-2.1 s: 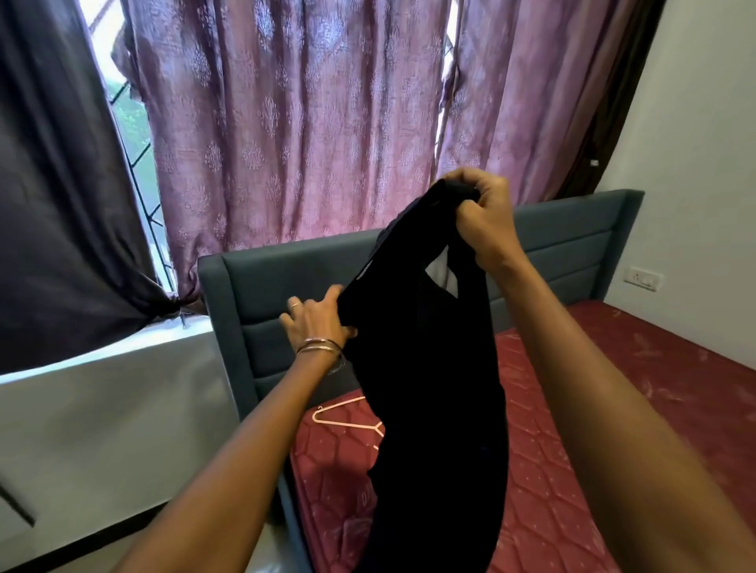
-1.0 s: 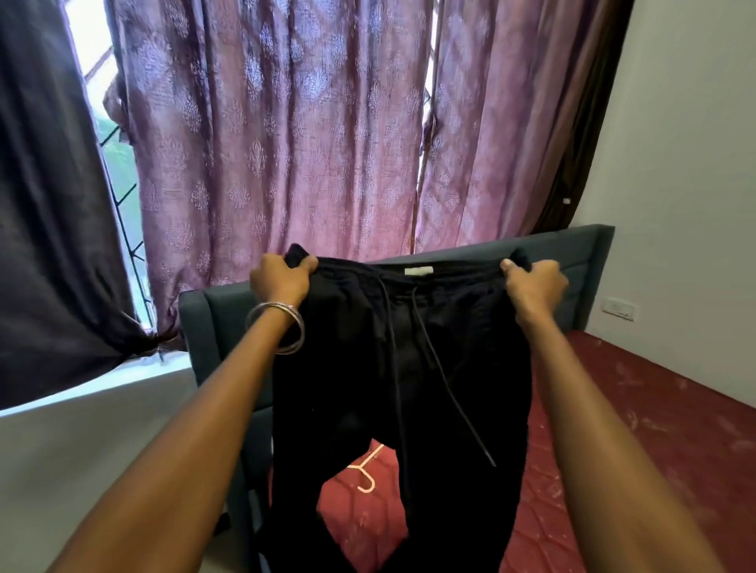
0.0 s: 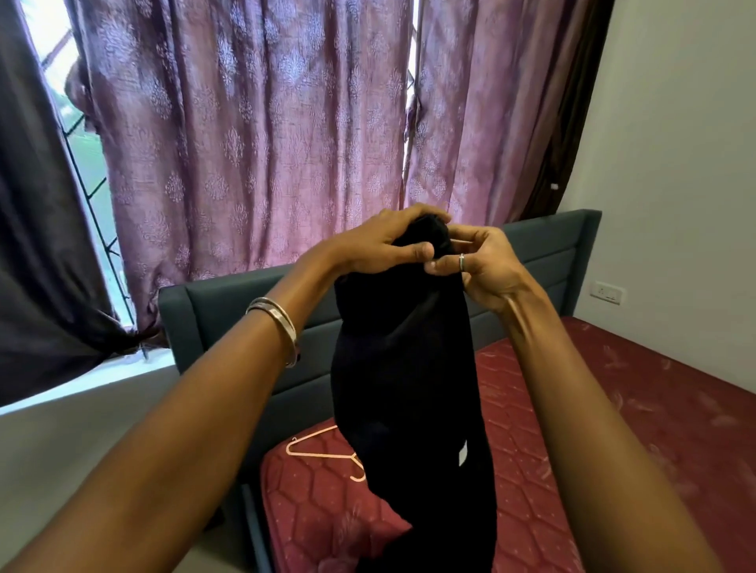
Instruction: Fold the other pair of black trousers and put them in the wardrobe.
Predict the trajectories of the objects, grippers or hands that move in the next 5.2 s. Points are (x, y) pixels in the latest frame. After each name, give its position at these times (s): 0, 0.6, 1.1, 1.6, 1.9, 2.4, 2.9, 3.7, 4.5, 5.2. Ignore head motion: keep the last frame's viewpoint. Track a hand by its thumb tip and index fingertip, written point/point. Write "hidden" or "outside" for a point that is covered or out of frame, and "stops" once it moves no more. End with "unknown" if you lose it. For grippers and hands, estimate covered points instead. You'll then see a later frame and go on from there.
black trousers: (413, 408) (389, 362) (370, 341) (364, 366) (396, 367) (509, 363) (473, 524) (421, 570) outside outside
left hand: (443, 248)/(447, 220) (382, 149)/(398, 130) (343, 121)/(362, 94) (370, 157)/(377, 130) (343, 167)/(347, 142) (349, 271)/(351, 252) (334, 452)/(323, 433) (312, 562)/(316, 539) outside outside
right hand: (429, 276)/(422, 242) (455, 334)/(446, 323) (443, 355)/(432, 315) (382, 388)/(389, 347) (451, 379)/(479, 321) (615, 380)/(613, 353) outside/(499, 554) outside outside outside

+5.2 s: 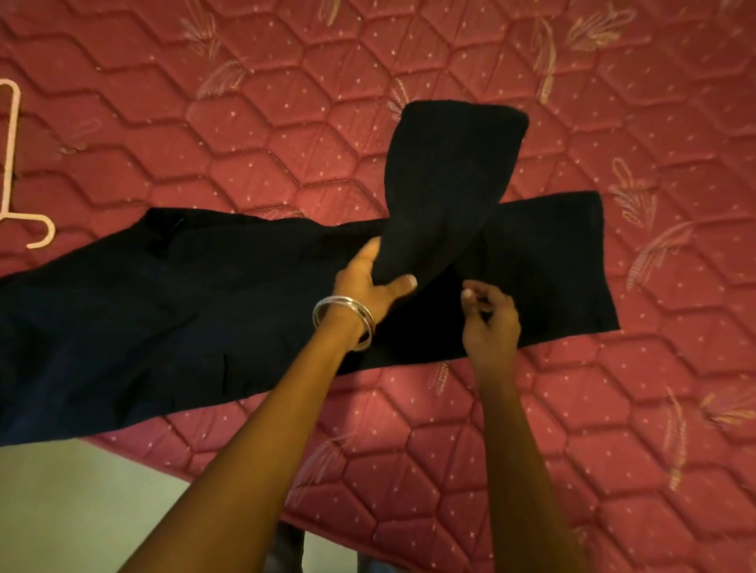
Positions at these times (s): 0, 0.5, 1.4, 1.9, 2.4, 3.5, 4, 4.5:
black trousers: (283, 301) (318, 298) (340, 297) (326, 303) (326, 290) (185, 316) (106, 325) (85, 329)
left hand: (416, 281)/(393, 242) (445, 376)/(461, 335) (446, 363)/(463, 308) (418, 317)/(412, 267) (427, 302)/(418, 250) (31, 311)/(113, 318) (32, 346)/(41, 328) outside
right hand: (468, 294)/(464, 282) (428, 309)/(496, 221) (589, 318)/(624, 299) (443, 329)/(434, 290) (576, 307)/(615, 333) (206, 416)/(188, 369) (173, 308)/(210, 282) (104, 342)/(138, 299)

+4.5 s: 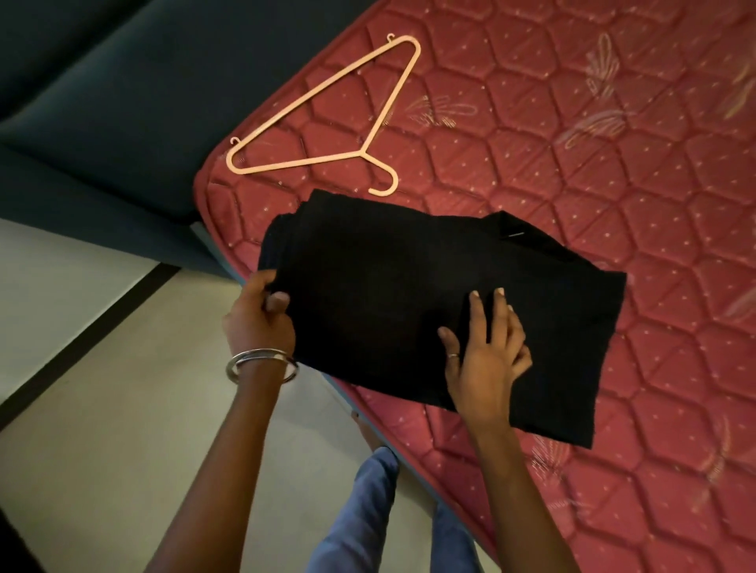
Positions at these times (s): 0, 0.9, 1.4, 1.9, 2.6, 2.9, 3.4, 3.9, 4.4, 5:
black trousers: (437, 310) (435, 303) (435, 310) (424, 303) (424, 303) (424, 303) (424, 303) (424, 303) (440, 308) (383, 291)
peach plastic hanger: (343, 115) (343, 115) (343, 115) (343, 115) (346, 138) (364, 123) (484, 228) (486, 292) (438, 290) (398, 308)
left hand: (264, 295)/(266, 273) (391, 369)/(394, 261) (393, 358)/(383, 301) (388, 355)/(376, 319) (260, 177)/(266, 173) (267, 150)/(270, 147) (548, 266)/(532, 229) (551, 363)/(559, 375) (470, 351)/(472, 338) (403, 338)/(395, 318)
right hand: (447, 329)/(474, 299) (438, 331)/(457, 295) (489, 370)/(519, 336) (490, 351)/(485, 340) (378, 182)/(387, 185) (435, 123)/(422, 107) (638, 139)/(621, 160) (655, 298)/(633, 286) (572, 364)/(571, 358) (426, 325)/(415, 296)

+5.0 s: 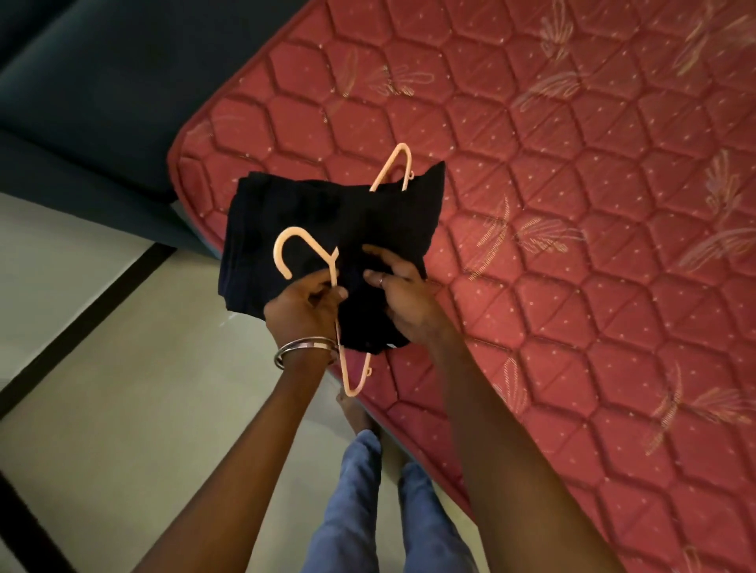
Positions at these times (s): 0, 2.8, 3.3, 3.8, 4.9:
black trousers: (337, 254) hidden (315, 253) (300, 249) outside
peach plastic hanger: (352, 269) hidden hidden (347, 249) hidden

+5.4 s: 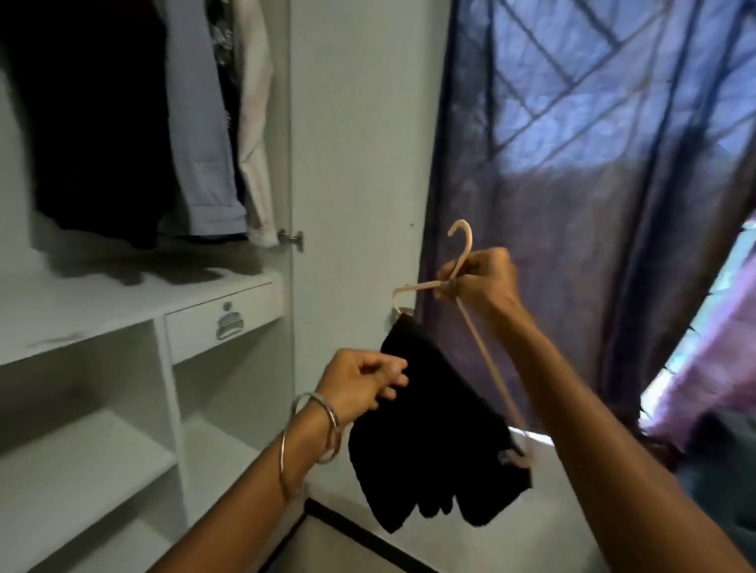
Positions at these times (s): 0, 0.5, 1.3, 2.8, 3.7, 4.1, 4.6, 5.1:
black trousers: (431, 431) (269, 326) (73, 135) outside outside stops
peach plastic hanger: (461, 325) (238, 190) outside outside outside stops
left hand: (398, 367)/(408, 368) (190, 207)/(201, 207) outside outside outside outside outside unknown
right hand: (443, 299)/(442, 282) (255, 173)/(243, 152) (154, 50)/(127, 15) outside (26, 23)/(25, 8) (30, 119)/(22, 106) outside outside

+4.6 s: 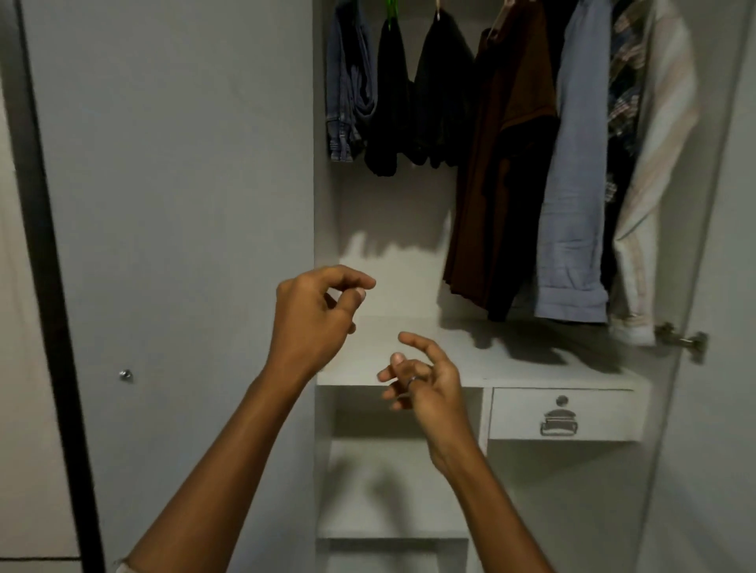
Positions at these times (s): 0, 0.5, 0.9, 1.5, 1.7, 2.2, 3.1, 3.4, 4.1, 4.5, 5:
pale wardrobe door with black handle: (183, 284) (183, 284) (265, 312) (355, 331) (364, 317) (369, 317) (363, 383) stops
pale wardrobe door with black handle: (721, 390) (721, 390) (721, 390) (721, 390) (721, 390) (721, 390) (721, 390) (721, 390) outside outside outside
left hand: (359, 285)/(373, 278) (159, 285)/(24, 192) (138, 221)/(84, 175) (555, 292)/(512, 233) (575, 312)/(549, 258) (523, 297)/(538, 258) (535, 307)/(543, 297) outside outside outside (682, 403)/(672, 354)
right hand: (395, 356)/(395, 336) (185, 565)/(259, 420) outside/(217, 429) (487, 443)/(495, 381) (526, 417)/(527, 373) (531, 362)/(539, 367) (603, 403)/(589, 395) outside outside outside (665, 453)/(649, 450)

